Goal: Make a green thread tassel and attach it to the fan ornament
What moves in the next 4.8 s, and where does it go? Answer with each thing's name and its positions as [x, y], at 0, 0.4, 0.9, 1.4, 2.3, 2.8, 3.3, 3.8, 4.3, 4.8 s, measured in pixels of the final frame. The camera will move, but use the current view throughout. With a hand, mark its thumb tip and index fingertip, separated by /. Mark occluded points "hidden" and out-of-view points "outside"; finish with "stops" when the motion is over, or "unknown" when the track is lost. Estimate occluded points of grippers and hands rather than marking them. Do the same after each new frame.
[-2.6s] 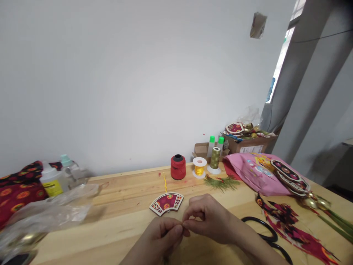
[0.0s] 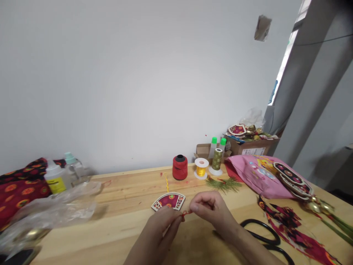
short red thread: [185, 213] [184, 211] [185, 216] [188, 218] [187, 210] [174, 212] [174, 212] [174, 213] [171, 206] [169, 200]
left hand: [179, 218]/[181, 229] [179, 217]/[181, 229] [182, 219]/[182, 233] [185, 220]/[185, 237] [180, 212]/[180, 229] [171, 204]/[171, 220] [174, 215]/[176, 228] [172, 216]/[177, 223] [169, 210]/[171, 226] [166, 204]/[172, 216]
right hand: [188, 205]/[188, 213] [184, 212]/[183, 215] [184, 220]/[179, 218] [183, 219]/[181, 225] [182, 224]/[179, 204] [186, 219]/[186, 225] [179, 232]/[177, 232] [171, 208]/[170, 209] [174, 206]/[174, 206] [180, 205]/[175, 206]

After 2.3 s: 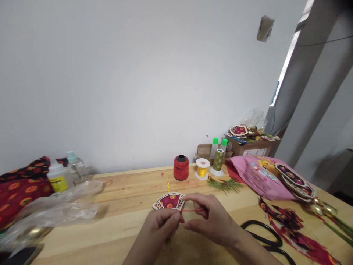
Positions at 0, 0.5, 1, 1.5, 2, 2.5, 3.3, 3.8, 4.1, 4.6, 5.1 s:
short red thread: [189, 211] [177, 212] [177, 212] [177, 213] [173, 207] [171, 200] [176, 205] [177, 208] [178, 210] [175, 209] [176, 206]
left hand: [182, 212]/[182, 229] [174, 204]/[173, 220] [176, 216]/[178, 229] [174, 217]/[180, 223] [171, 210]/[173, 226] [168, 204]/[174, 216] [172, 210]/[177, 221] [173, 213]/[180, 220] [175, 213]/[182, 218] [172, 208]/[177, 214] [173, 211]/[178, 215]
right hand: [184, 225]/[181, 204] [188, 219]/[188, 225] [182, 232]/[179, 233] [174, 208]/[172, 209] [177, 206]/[177, 206] [182, 206]/[177, 206] [172, 202]/[174, 204] [179, 213]/[177, 218] [173, 201]/[174, 205] [184, 213]/[177, 217] [174, 205]/[176, 209]

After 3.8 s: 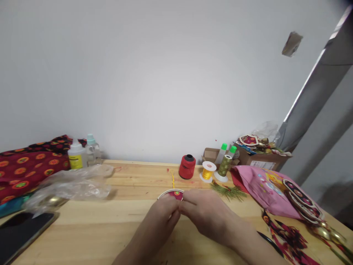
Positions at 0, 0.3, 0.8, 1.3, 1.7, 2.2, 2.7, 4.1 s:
green thread bundle: hidden hidden hidden hidden [166, 211] [168, 214] [166, 209] [174, 225]
short red thread: [186, 202] [186, 204] [181, 203] [184, 201] [180, 204] [185, 212] [175, 219] [185, 202]
left hand: [180, 206]/[186, 214] [184, 206]/[189, 212] [179, 202]/[184, 209] [180, 204]/[185, 209] [180, 199]/[180, 213] [183, 203]/[185, 214] [179, 199]/[179, 211] [184, 201]/[177, 218]
right hand: [186, 207]/[184, 212] [182, 195]/[182, 199] [190, 208]/[183, 211] [183, 198]/[183, 203] [184, 205]/[181, 210] [188, 196]/[187, 201] [180, 216]/[172, 203] [189, 200]/[186, 205]

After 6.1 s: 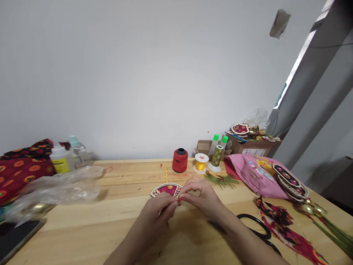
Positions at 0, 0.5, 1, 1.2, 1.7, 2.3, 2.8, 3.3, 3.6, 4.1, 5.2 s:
green thread bundle: [161, 212] [160, 206] [160, 209] [168, 223] [169, 220] [161, 216] [162, 213] [158, 205] [160, 205] [160, 212] [158, 205]
short red thread: [179, 200] [174, 195] [176, 198] [177, 198] [178, 197] [172, 198] [180, 200] [174, 194] [174, 196] [180, 201] [174, 195]
left hand: [175, 202]/[174, 217] [172, 195]/[173, 207] [176, 199]/[177, 210] [176, 199]/[172, 216] [178, 201]/[182, 208] [171, 192]/[173, 204] [178, 204]/[177, 219] [171, 194]/[175, 199] [173, 196]/[176, 203] [177, 203]/[179, 211] [174, 195]/[176, 205]

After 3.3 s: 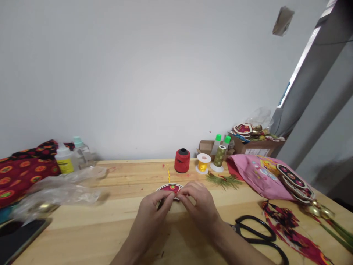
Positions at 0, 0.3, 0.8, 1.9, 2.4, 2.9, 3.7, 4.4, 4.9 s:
green thread bundle: [160, 205] [163, 206] [162, 213] [161, 206] [162, 207] [165, 213] [162, 207] stops
short red thread: [176, 195] [176, 196] [182, 202] [176, 195] [178, 196] [181, 201] [177, 192] [175, 192] [178, 192]
left hand: [174, 195]/[177, 200] [175, 197]/[179, 204] [179, 204]/[181, 211] [176, 195]/[178, 205] [177, 196]/[173, 212] [179, 205]/[184, 214] [175, 194]/[172, 210] [176, 197]/[177, 207] [176, 198]/[180, 203]

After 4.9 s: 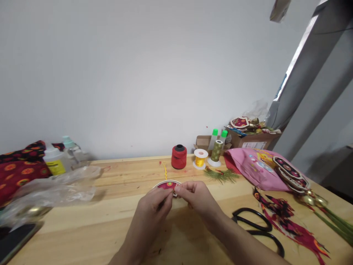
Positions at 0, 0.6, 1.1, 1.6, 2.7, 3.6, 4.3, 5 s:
left hand: [172, 195]/[176, 200] [173, 196]/[177, 191] [172, 190]/[175, 193] [172, 189]/[175, 197] [174, 194]/[176, 205] [171, 190]/[173, 206] [174, 192]/[173, 209] [174, 193]/[166, 212]
right hand: [174, 188]/[176, 197] [175, 187]/[175, 197] [180, 182]/[178, 195] [177, 190]/[176, 193] [179, 190]/[179, 196] [177, 191]/[176, 190] [178, 193]/[178, 194] [177, 196]/[172, 196]

